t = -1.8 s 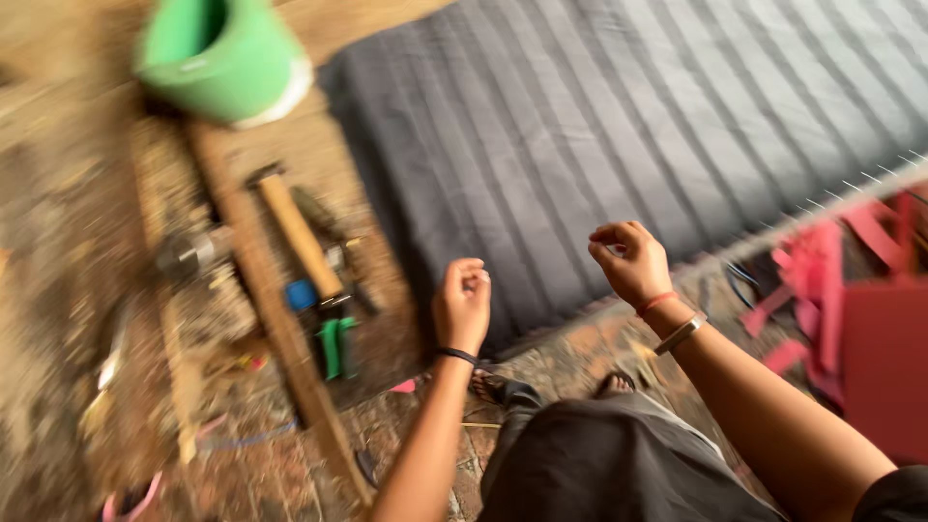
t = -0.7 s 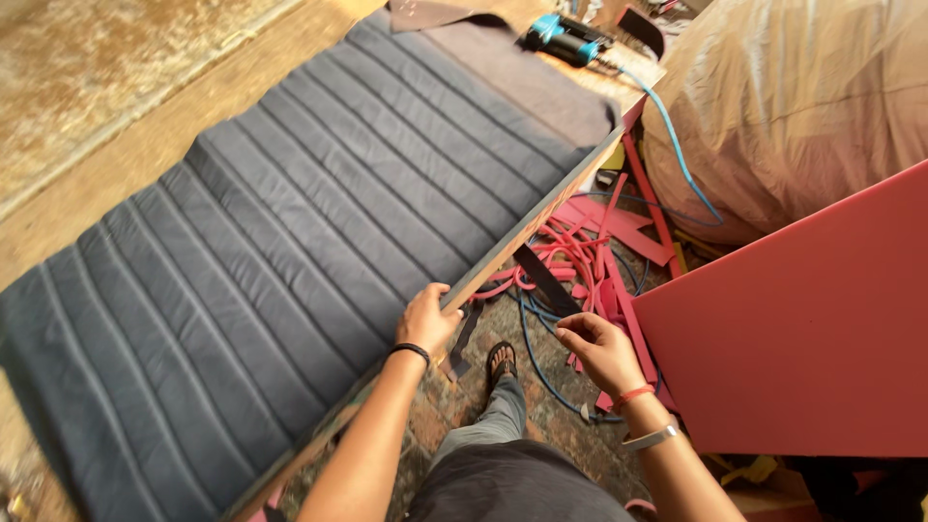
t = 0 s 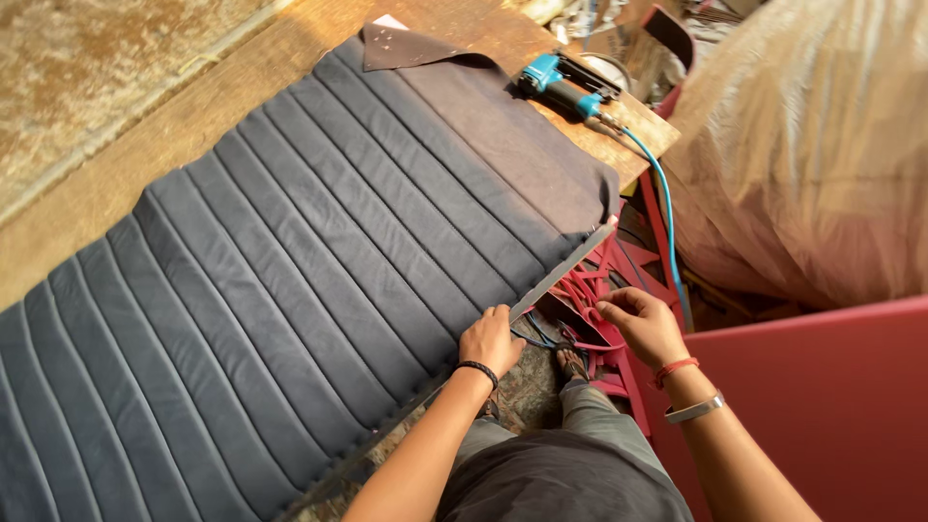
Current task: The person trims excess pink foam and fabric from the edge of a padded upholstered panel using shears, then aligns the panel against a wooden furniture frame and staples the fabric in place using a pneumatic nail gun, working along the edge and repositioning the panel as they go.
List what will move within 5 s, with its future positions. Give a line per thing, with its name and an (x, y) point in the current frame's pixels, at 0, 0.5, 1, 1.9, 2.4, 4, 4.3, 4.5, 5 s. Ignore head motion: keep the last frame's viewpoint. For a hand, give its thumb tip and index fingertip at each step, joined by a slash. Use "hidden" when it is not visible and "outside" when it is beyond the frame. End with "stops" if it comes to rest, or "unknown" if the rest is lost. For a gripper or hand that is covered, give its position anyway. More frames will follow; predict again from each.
grey ribbed upholstered panel: (261, 297) (304, 276) (367, 339) (382, 363) (346, 373) hidden outside outside outside
left hand: (521, 341)/(505, 318) (490, 368)/(496, 348) (496, 494)/(462, 447) outside outside unknown
right hand: (601, 305)/(602, 304) (551, 199)/(559, 177) (535, 301)/(545, 302) (460, 268)/(451, 212) (458, 269)/(450, 209) unknown

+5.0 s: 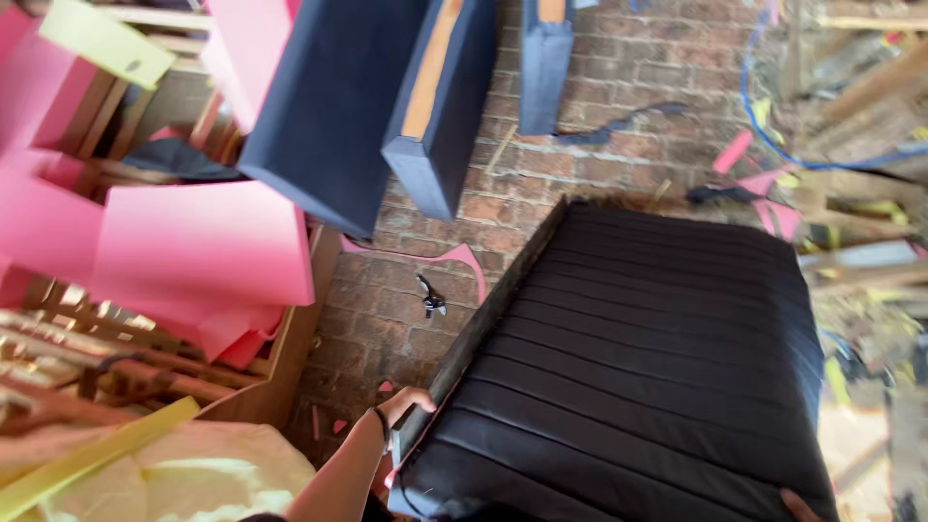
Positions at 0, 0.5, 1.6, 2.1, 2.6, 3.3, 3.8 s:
grey ribbed upholstered panel: (631, 370) (595, 355) (437, 261) (423, 218) (440, 223) (476, 199) (521, 183)
left hand: (439, 404)/(441, 409) (433, 402)/(440, 362) (197, 407)/(203, 394) (250, 341)/(256, 328) (281, 351)/(267, 355) (465, 237)/(448, 211) (493, 238)/(490, 200)
right hand: (767, 481)/(820, 483) (718, 357)/(710, 337) (525, 187)/(518, 179) (493, 157)/(490, 150) (500, 190)/(487, 184) (499, 195)/(486, 174) (606, 294)/(616, 286)

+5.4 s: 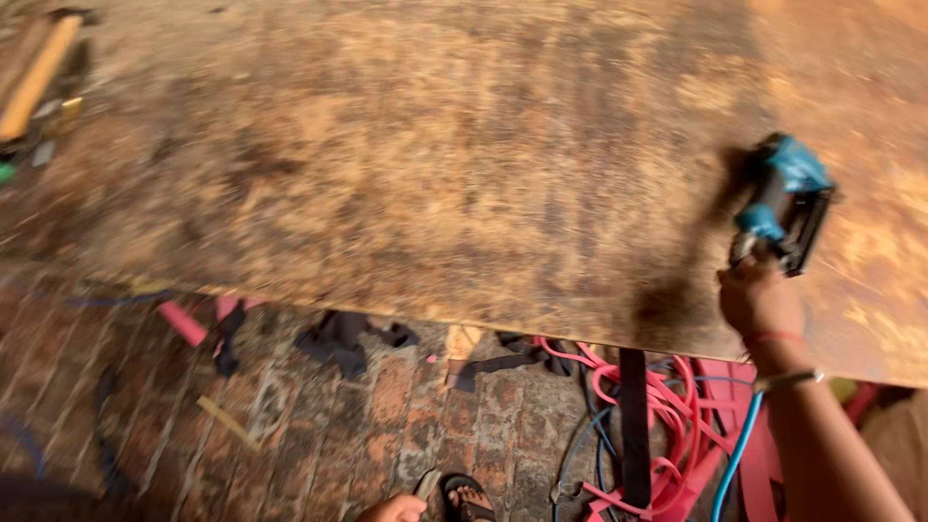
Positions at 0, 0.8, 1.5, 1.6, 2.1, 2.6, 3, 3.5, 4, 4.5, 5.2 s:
blue pneumatic nail gun: (779, 200) (246, 170) outside outside outside outside stops
left hand: (434, 520)/(437, 498) outside outside outside outside outside outside outside outside outside outside
right hand: (718, 274)/(730, 269) (260, 239)/(275, 202) outside outside outside outside outside outside outside outside outside

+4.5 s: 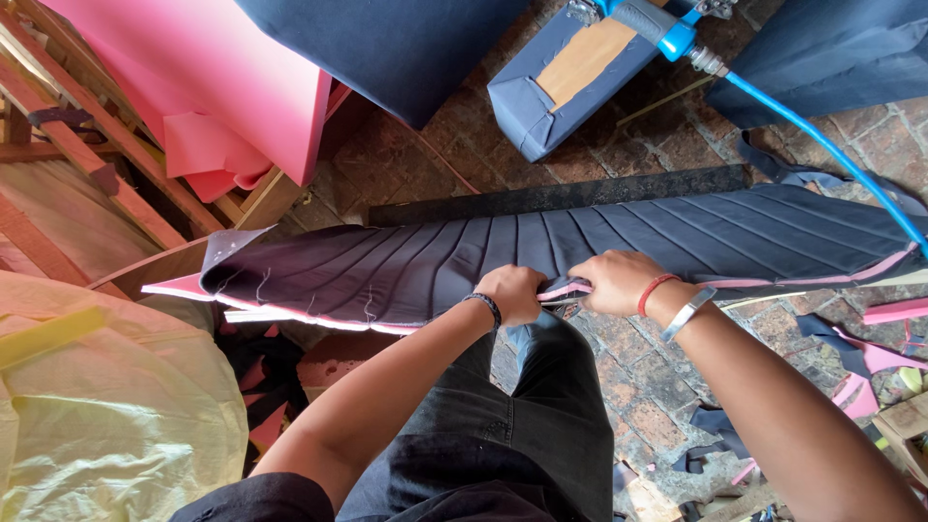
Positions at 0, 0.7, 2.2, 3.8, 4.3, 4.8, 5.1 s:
grey ribbed upholstered panel: (551, 249) (564, 273) (566, 174) (609, 292) (732, 311) (604, 314) (574, 296)
left hand: (533, 301)/(543, 298) (524, 314)/(532, 306) (535, 159)/(594, 168) (587, 316)/(584, 286) (754, 359)/(770, 309) (758, 345)/(769, 284) (770, 308)/(781, 275)
right hand: (586, 303)/(584, 293) (576, 320)/(567, 313) (587, 186)/(571, 174) outside outside outside (842, 465)/(853, 474)

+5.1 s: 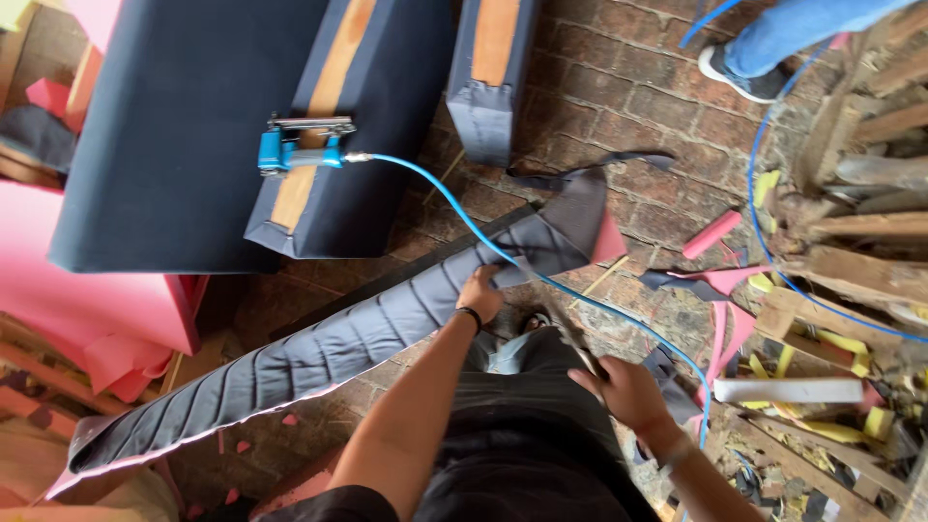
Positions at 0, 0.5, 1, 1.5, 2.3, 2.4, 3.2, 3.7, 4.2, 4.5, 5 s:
grey ribbed upholstered panel: (348, 341) (305, 333) (359, 321) (376, 324) (408, 277) (415, 275) (404, 276) (391, 287) (373, 289) (377, 289) (359, 297)
large metal shears: (580, 348) (584, 182) (517, 177) (538, 157) (676, 147) (701, 146) (601, 191) (548, 216) (511, 234) (479, 250) (442, 267)
left hand: (500, 285)/(499, 259) (497, 246)/(472, 249) (504, 239)/(492, 279) (574, 231)/(582, 238) (594, 214)/(594, 223) (593, 213)/(593, 220) (600, 216)/(596, 219) (609, 233)/(592, 251) (485, 256)/(492, 264) (469, 263)/(475, 264) (478, 271)/(481, 274)
right hand: (580, 375)/(604, 379) (605, 236)/(630, 227) (555, 189)/(559, 177) (583, 182)/(592, 162) (734, 132)/(752, 129) (765, 132)/(776, 126) (668, 194)/(667, 179) (602, 217)/(612, 197) (573, 231)/(591, 210) (545, 248)/(555, 226) (495, 264)/(509, 249)

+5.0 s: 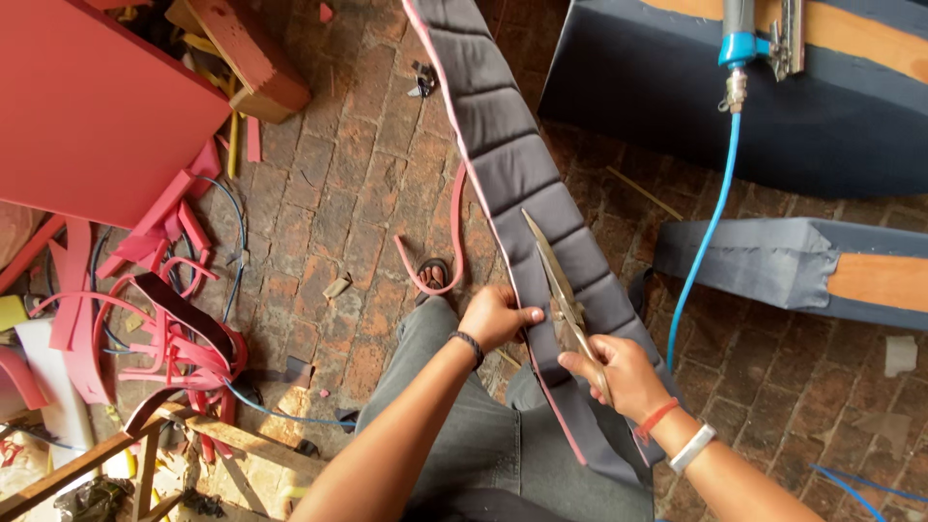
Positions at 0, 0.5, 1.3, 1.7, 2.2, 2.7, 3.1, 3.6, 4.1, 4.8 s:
grey ribbed upholstered panel: (500, 152) (490, 124) (484, 80) (447, 77) (443, 116) (447, 109) (449, 121) (434, 70) (420, 39) outside
large metal shears: (568, 309) (529, 217) (535, 206) (489, 197) (465, 209) (476, 202) (475, 204) (440, 109) (403, 50) (399, 49)
left hand: (542, 314)/(536, 314) (536, 328)/(527, 325) (485, 127)/(484, 130) (467, 161)/(469, 169) (437, 190)/(439, 194) (446, 180)/(449, 186) (442, 182)/(442, 190) (429, 179)/(426, 187) (413, 186)/(412, 189) outside
right hand: (559, 349)/(578, 364) (525, 273)/(546, 290) (526, 253)/(538, 267) (475, 249)/(502, 260) (448, 269)/(473, 269) (475, 249)/(491, 270) (470, 256)/(491, 273) (440, 151)/(452, 179) (400, 84)/(422, 115) (400, 95)/(417, 117)

